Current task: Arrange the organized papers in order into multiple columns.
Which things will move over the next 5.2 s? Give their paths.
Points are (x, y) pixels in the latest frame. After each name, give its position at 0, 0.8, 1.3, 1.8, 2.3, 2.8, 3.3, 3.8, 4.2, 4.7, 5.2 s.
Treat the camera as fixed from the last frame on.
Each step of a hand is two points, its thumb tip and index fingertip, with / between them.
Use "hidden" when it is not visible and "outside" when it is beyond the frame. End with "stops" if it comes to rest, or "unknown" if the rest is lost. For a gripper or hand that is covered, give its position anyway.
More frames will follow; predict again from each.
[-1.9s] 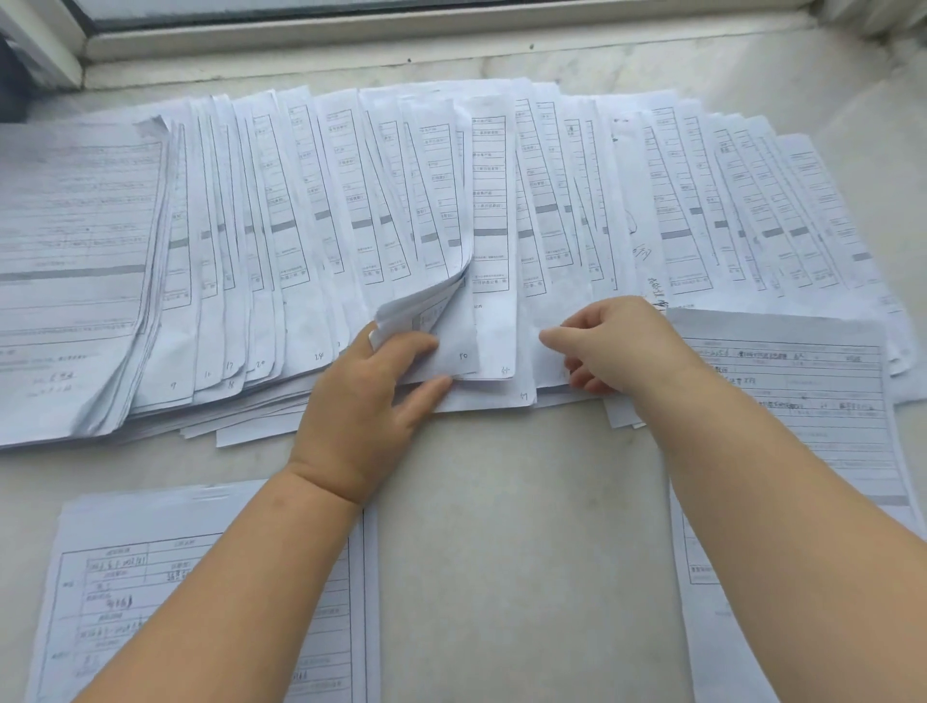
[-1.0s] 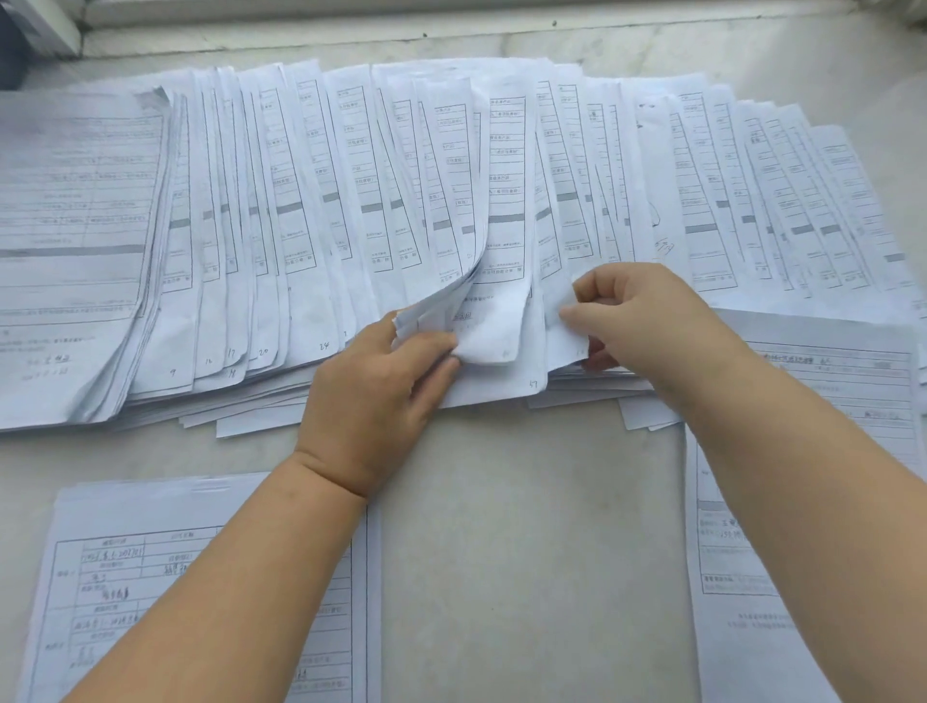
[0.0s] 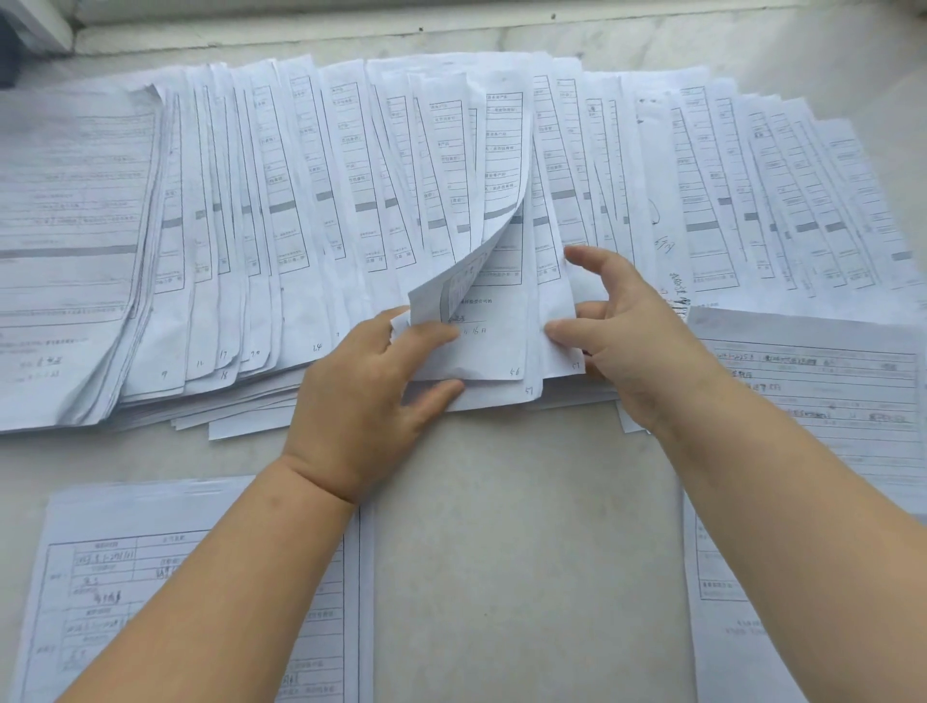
printed form set with handwriting: (492, 326) (493, 259) (736, 299) (606, 222) (480, 237) (548, 161) (757, 566) (581, 681) (573, 643) (581, 663) outside
printed form set with gray stripe: (818, 435) (818, 435) (818, 435) (818, 435) (818, 435) (818, 435) (818, 435) (818, 435) (818, 435) outside (779, 671)
fanned row of overlapping forms: (420, 225) (413, 231) (435, 232) (379, 230) (361, 236) (365, 234) (441, 231) (436, 220) stops
left hand: (456, 376)/(449, 329) (414, 363)/(403, 376) (442, 380)/(466, 346) (328, 320)/(355, 353) (302, 315)/(338, 326) (298, 310)/(323, 330) (489, 395)/(486, 347) outside outside outside outside
right hand: (546, 326)/(556, 246) (494, 222)/(522, 242) (862, 407)/(832, 410) (731, 297)/(695, 294) (552, 264)/(553, 251) (688, 204)/(655, 169) outside/(862, 684) outside outside outside outside

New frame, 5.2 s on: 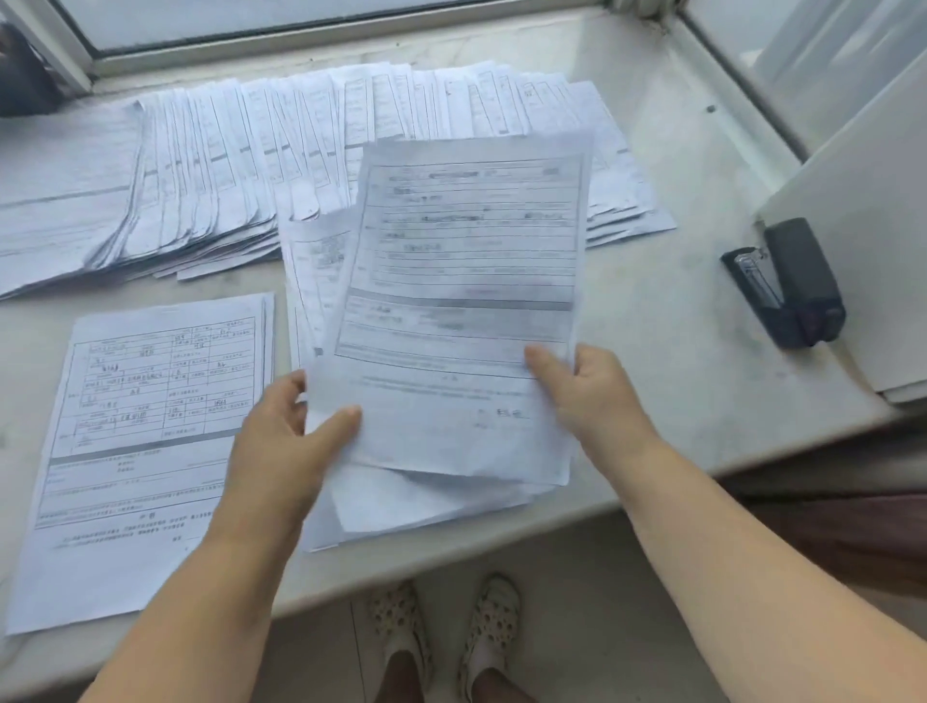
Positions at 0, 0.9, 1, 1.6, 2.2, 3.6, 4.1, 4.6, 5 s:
printed form set with handwriting: (322, 290) (289, 355) (293, 347) hidden hidden hidden hidden hidden hidden
printed form set with gray stripe: (461, 304) (404, 369) (402, 376) (491, 238) (415, 175) (412, 82) (415, 93) (392, 80) (327, 94)
fanned row of overlapping forms: (319, 167) (319, 167) (319, 167) (319, 167) (319, 167) (308, 176) (309, 178) (316, 183) (245, 178)
left hand: (357, 410)/(342, 375) (277, 421)/(297, 420) (297, 416)/(313, 426) (325, 332)/(324, 313) (374, 207)/(373, 190) (267, 190)/(280, 181) (280, 211)/(294, 188) (272, 208)/(271, 186) (124, 161)/(131, 161)
right hand: (526, 343)/(517, 370) (487, 370)/(492, 373) (488, 385)/(511, 360) (534, 320)/(522, 300) (531, 236)/(520, 242) (370, 130)/(352, 146) (374, 148)/(361, 137) (366, 127)/(359, 121) (388, 120)/(378, 124)

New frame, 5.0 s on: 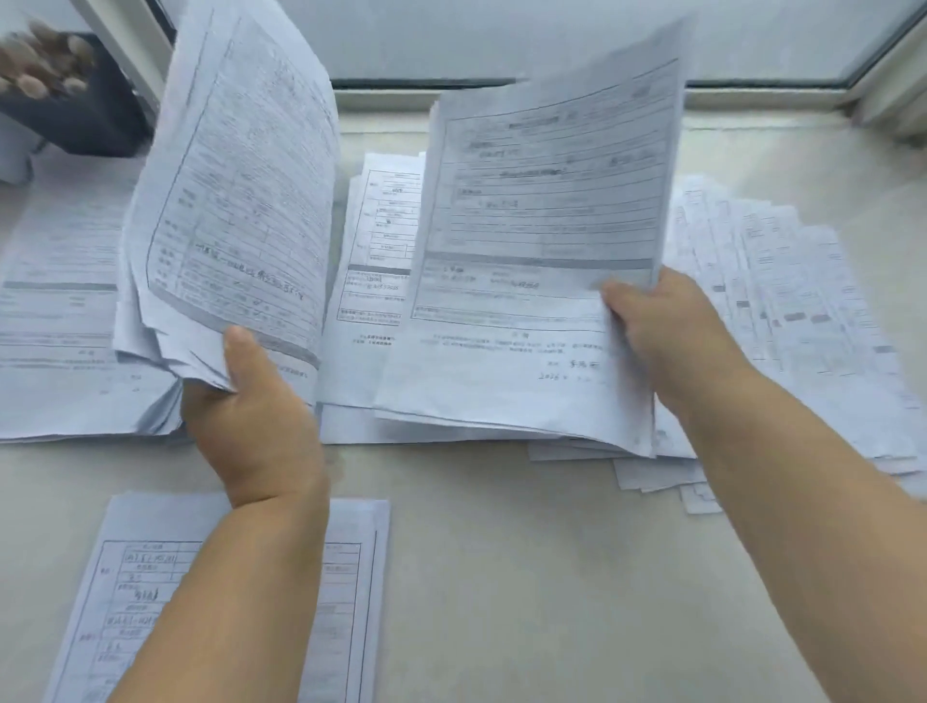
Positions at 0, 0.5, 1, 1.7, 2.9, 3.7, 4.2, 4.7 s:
printed form set with gray stripe: (536, 254) (499, 311) hidden hidden hidden hidden hidden hidden
printed form set with densely filled table: (217, 616) (217, 616) (217, 616) (217, 616) (275, 635) (275, 620) (272, 628) (312, 604)
fanned row of overlapping forms: (362, 290) (435, 292) (464, 289) stops
left hand: (225, 324)/(235, 320) (410, 375)/(424, 362) (451, 443)/(462, 408) outside outside outside outside outside
right hand: (601, 287)/(584, 288) (522, 332)/(516, 319) (636, 398)/(620, 387) outside outside outside outside outside

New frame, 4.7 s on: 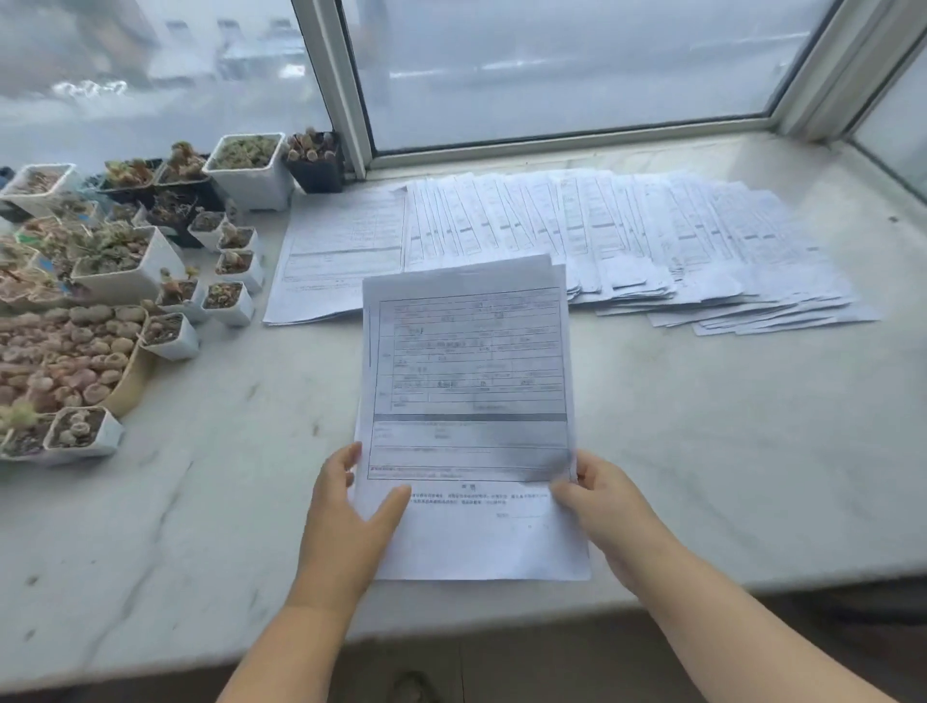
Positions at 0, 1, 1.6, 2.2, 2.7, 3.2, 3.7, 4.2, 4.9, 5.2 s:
printed form set with densely filled table: (469, 420) (538, 197) (458, 194) (551, 184) (571, 189) (532, 203) (477, 207) (526, 198) (529, 199) (540, 198)
fanned row of overlapping forms: (558, 232) (558, 232) (558, 232) (558, 232) (558, 232) (499, 256) (502, 311) (490, 258) stops
left hand: (404, 486)/(374, 447) (396, 281)/(401, 277) (397, 227)/(401, 230) (472, 284)/(459, 266) (485, 285)/(480, 272) (461, 242)/(460, 256) (474, 266)/(482, 261) (485, 265)/(480, 249) (475, 258)/(478, 260) (477, 252)/(491, 253)
right hand: (556, 488)/(532, 481) (540, 224)/(538, 218) (499, 208)/(492, 215) (522, 205)/(518, 194) (551, 193)/(543, 201) (520, 222)/(515, 212) (508, 231)/(503, 221) (513, 221)/(504, 209) (515, 225)/(508, 209) (519, 226)/(513, 209)

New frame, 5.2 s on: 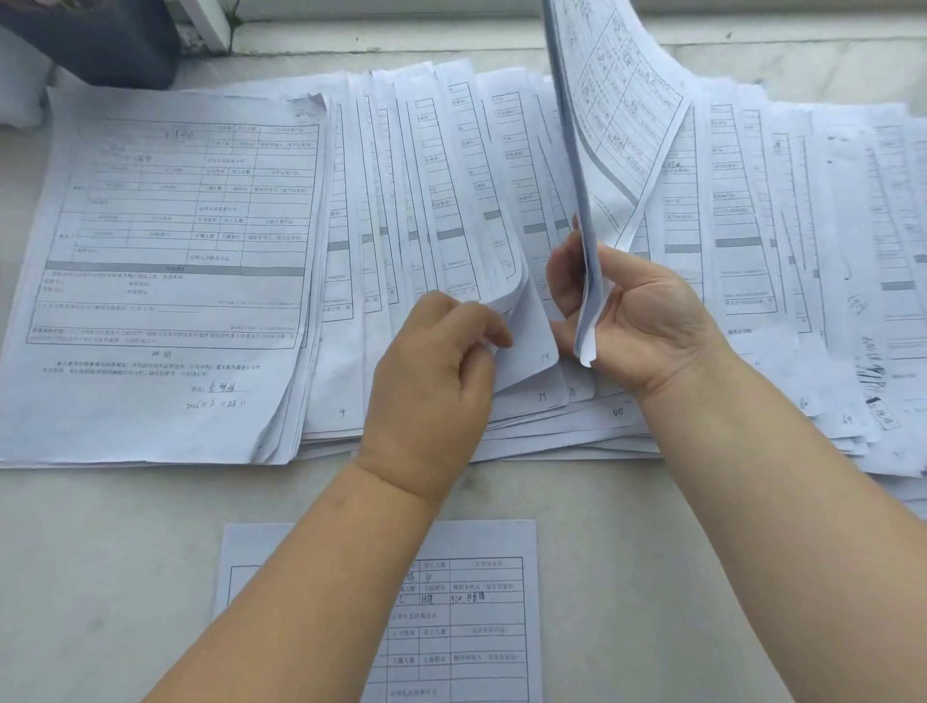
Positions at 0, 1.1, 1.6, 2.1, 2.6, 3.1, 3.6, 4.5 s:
printed form set with densely filled table: (608, 138) (549, 174) (523, 350) hidden hidden hidden hidden hidden
printed form set with sparsely filled table: (420, 623) (420, 623) (420, 623) (420, 623) (420, 623) (420, 623) (420, 623) (408, 657)
fanned row of overlapping forms: (500, 268) (333, 270) (487, 254) (507, 254) (523, 267) (576, 274) stops
left hand: (474, 338)/(506, 333) (142, 343)/(170, 339) (383, 404)/(416, 335) (436, 384)/(416, 349) (446, 421)/(464, 345) outside/(408, 701) outside outside
right hand: (574, 249)/(578, 241) (669, 255)/(643, 247) (501, 324)/(518, 326) (479, 293)/(523, 322) (512, 302)/(529, 337) outside outside outside

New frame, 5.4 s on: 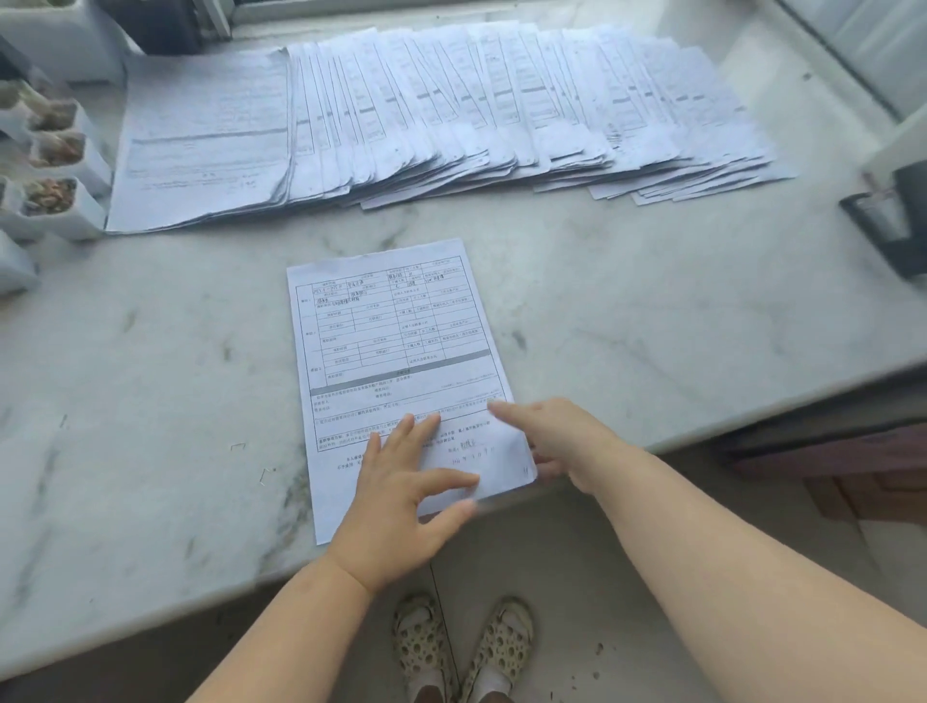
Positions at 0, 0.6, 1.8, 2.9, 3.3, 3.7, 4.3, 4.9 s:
printed form set with sparsely filled table: (406, 377) (455, 201) (550, 70) (562, 78) (564, 80) (586, 71) (606, 55) (580, 63)
fanned row of overlapping forms: (435, 116) (435, 116) (493, 149) (481, 132) (481, 138) (484, 130) (493, 132) (494, 131)
left hand: (474, 503)/(487, 481) (412, 257)/(415, 226) (534, 177)/(532, 161) (524, 146)/(527, 138) (526, 165)/(524, 169) (494, 121)/(497, 111) (529, 168)/(518, 154) (512, 137)/(510, 142)
right hand: (489, 408)/(491, 436) (588, 246)/(563, 249) (567, 115)/(557, 106) (572, 117)/(565, 105) (573, 116)/(566, 104) (579, 110)/(574, 98) (607, 91)/(601, 79) (592, 97)/(589, 82)

